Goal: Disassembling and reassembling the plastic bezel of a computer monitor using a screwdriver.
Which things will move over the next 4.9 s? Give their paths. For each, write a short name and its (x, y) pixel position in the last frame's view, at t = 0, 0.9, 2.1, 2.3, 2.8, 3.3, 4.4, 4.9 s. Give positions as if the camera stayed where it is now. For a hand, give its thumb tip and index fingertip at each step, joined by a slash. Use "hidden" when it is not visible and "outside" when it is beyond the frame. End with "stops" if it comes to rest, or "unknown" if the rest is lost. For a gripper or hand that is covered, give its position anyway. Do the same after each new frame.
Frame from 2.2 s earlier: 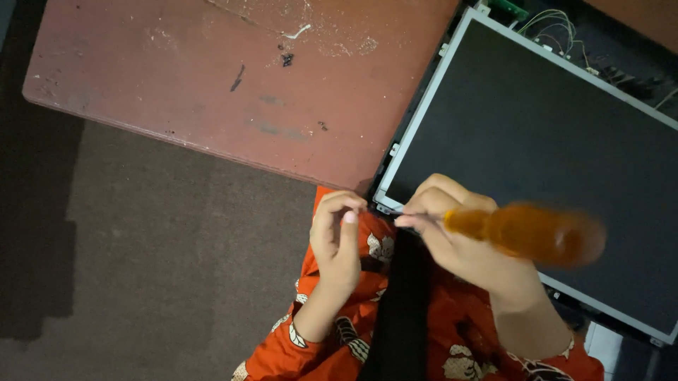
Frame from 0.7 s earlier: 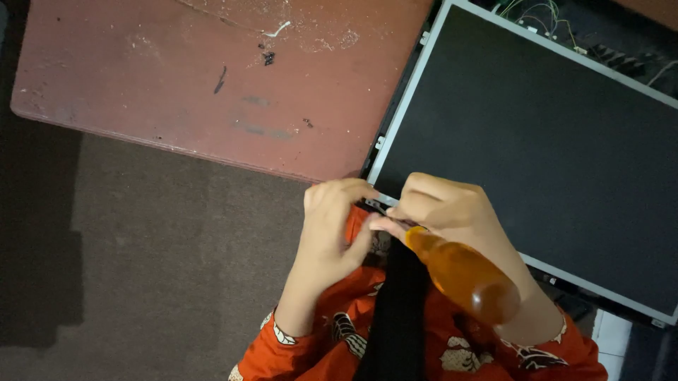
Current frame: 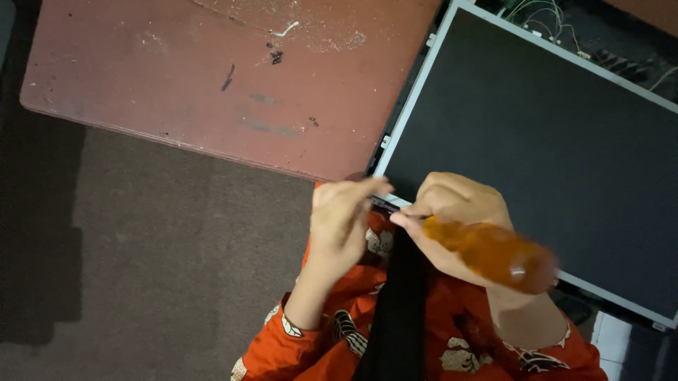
long screwdriver with translucent amber handle: (450, 234) (406, 186) (498, 230) (507, 230) (513, 224) (514, 220) (519, 104) (503, 107)
tiny screw: hidden (319, 123) (339, 182) (344, 194) (348, 192) (348, 190) (388, 143) (385, 142)
left hand: (353, 208)/(380, 187) (282, 190)/(275, 175) (341, 187)/(336, 178) (346, 193)/(339, 186) (347, 196)/(342, 192) (348, 194)/(344, 190) (366, 152)/(387, 142) (361, 152)/(384, 141)
right hand: (392, 215)/(407, 222) (363, 158)/(353, 150) (424, 206)/(406, 202) (432, 210)/(412, 210) (442, 207)/(419, 206) (441, 204)/(418, 204) (453, 119)/(434, 130) (443, 124)/(429, 135)

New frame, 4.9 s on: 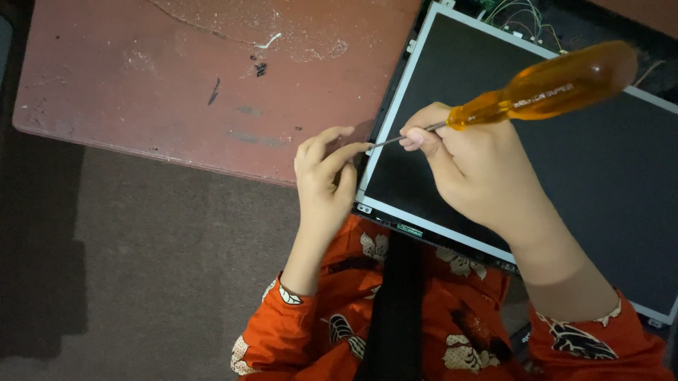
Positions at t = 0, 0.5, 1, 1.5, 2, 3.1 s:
long screwdriver with translucent amber handle: (477, 111) (393, 129) (398, 129) (367, 189) (403, 310) (534, 141)
left hand: (347, 158)/(368, 147) (345, 160)/(366, 147) (368, 147)/(366, 144) (358, 148)/(362, 135) (356, 179)/(365, 173) (353, 177)/(354, 151)
right hand: (418, 130)/(408, 141) (371, 140)/(393, 162) (364, 144)/(389, 141) (374, 146)/(345, 128) (402, 221)/(393, 202) (540, 135)/(622, 99)

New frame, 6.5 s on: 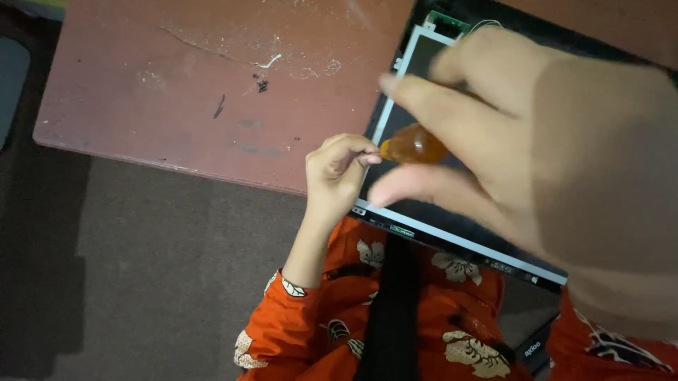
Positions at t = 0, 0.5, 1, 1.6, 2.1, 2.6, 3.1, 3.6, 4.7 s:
long screwdriver with translucent amber handle: (396, 148) (398, 136) (401, 118) (548, 106) (521, 129) (548, 176) (546, 175) (547, 176) (450, 97)
monitor with exposed LCD panel: (514, 164) (514, 164) (514, 164) (516, 174) (510, 208) stops
tiny screw: hidden hidden (361, 154) (389, 303) (389, 303) (389, 303) (389, 303) (389, 303) hidden
tiny screw: hidden hidden hidden hidden hidden (374, 197) (372, 194) (369, 194) (373, 144)
left hand: (372, 152)/(376, 156) (308, 139)/(318, 120) (287, 146)/(290, 129) (352, 177)/(355, 188) (350, 253)/(353, 251) (368, 199)/(364, 196) (369, 200)/(367, 195) (367, 198)/(365, 192) (354, 154)/(373, 129)

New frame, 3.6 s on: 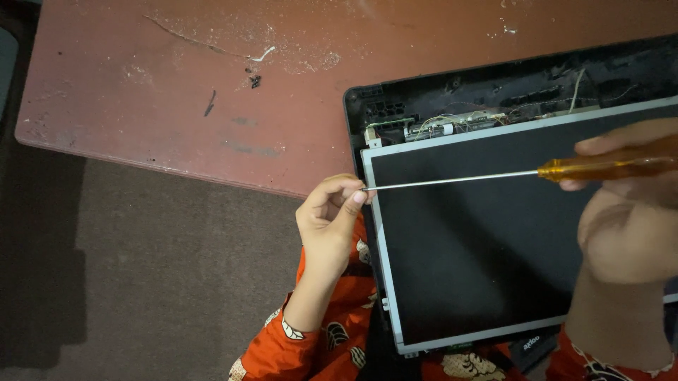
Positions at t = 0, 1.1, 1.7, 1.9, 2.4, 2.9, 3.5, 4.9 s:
long screwdriver with translucent amber handle: (553, 171) (451, 88) (447, 88) (443, 87) (433, 101) (428, 113) (411, 102) (416, 100)
tiny screw: (366, 189) (370, 136) (356, 135) (356, 135) (358, 135) hidden hidden hidden
left hand: (363, 193)/(361, 187) (350, 146)/(370, 121) (357, 143)/(364, 118) (392, 135)/(387, 126) (390, 132)/(387, 125) (391, 139)/(394, 130) (378, 122)/(387, 132) (379, 120)/(390, 139)
right hand: (648, 174)/(591, 157) (471, 93)/(521, 9) (486, 90)/(500, 32) (431, 82)/(530, 93) (428, 110)/(547, 108) (418, 176)/(558, 114) (422, 166)/outside (408, 144)/(496, 13)

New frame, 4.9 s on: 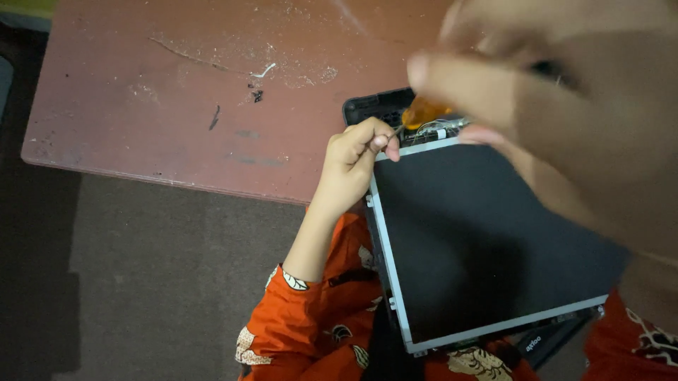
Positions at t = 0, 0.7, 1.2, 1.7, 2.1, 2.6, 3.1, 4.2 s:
long screwdriver with translucent amber handle: (420, 113) (435, 121) (425, 119) (416, 136) (399, 110) (409, 36) (322, 131) (340, 201)
monitor with exposed LCD panel: (511, 207) (511, 207) (511, 207) (511, 207) (511, 207) (510, 207) (477, 191) (485, 123)
left hand: (383, 134)/(394, 151) (382, 135)/(392, 150) (387, 131)/(398, 151) (393, 140)/(406, 152) (366, 123)/(389, 138) (371, 86)/(343, 96) (319, 194)/(290, 205) (396, 234)/(390, 240)
right hand: (418, 155)/(493, 35) (427, 119)/(498, 89) (422, 97)/(529, 98) (503, 161)/(438, 108) (479, 194)/(500, 81) (542, 277)/(572, 259) (549, 207)/(559, 172) (470, 24)/outside

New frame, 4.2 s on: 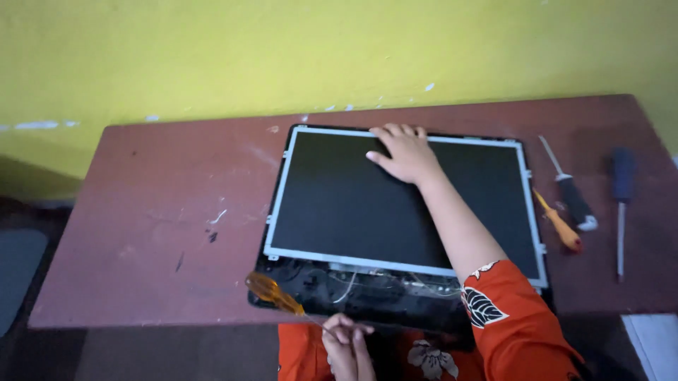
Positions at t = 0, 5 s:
long screwdriver with translucent amber handle: (299, 310) (557, 263)
monitor with exposed LCD panel: (403, 220) (375, 226)
right hand: (370, 154)/(373, 132) outside/(358, 363)

